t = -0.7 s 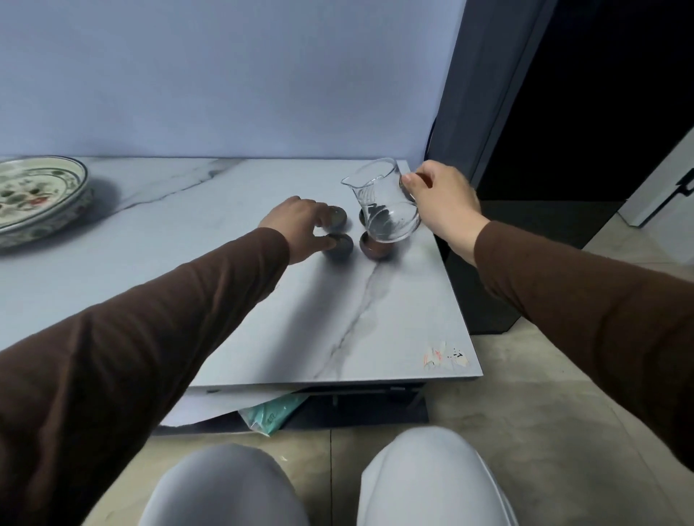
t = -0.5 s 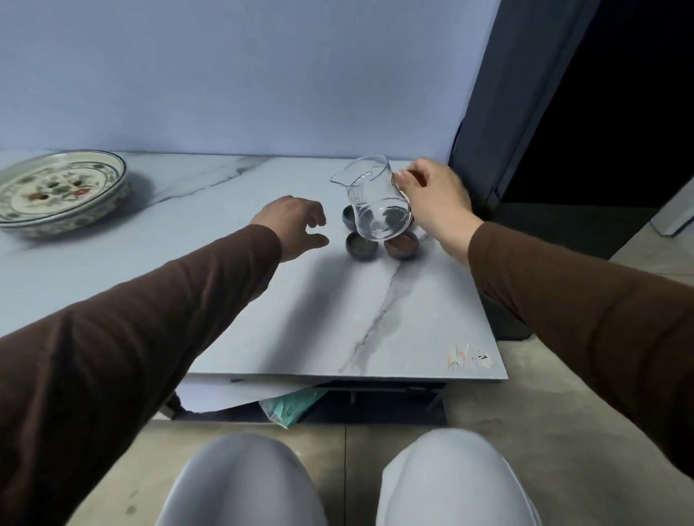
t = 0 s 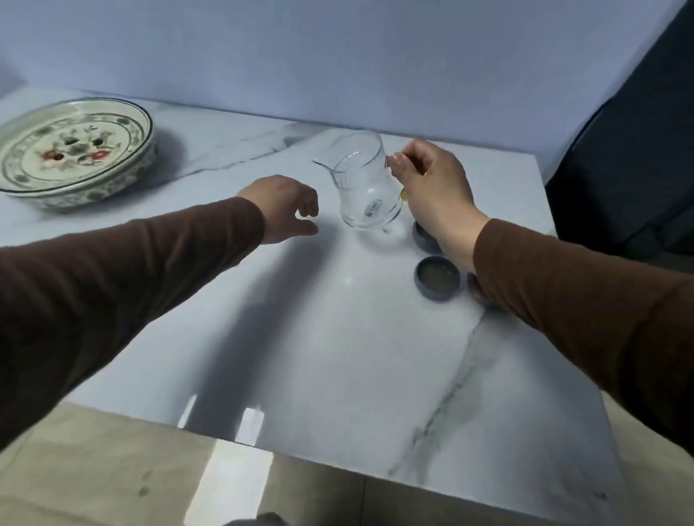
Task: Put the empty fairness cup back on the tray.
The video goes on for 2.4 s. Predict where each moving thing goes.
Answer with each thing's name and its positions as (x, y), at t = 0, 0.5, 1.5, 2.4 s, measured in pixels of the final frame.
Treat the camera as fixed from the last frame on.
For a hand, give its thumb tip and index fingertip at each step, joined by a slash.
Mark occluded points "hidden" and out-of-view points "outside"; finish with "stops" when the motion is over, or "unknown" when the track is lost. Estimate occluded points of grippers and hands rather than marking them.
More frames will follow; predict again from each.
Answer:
clear glass fairness cup: (363, 181) (258, 109) outside (17, 99)
left hand: (317, 225)/(313, 212) (175, 179)/(171, 170) outside outside
right hand: (394, 154)/(397, 175) (307, 98)/(309, 123) outside (47, 108)/(33, 113)

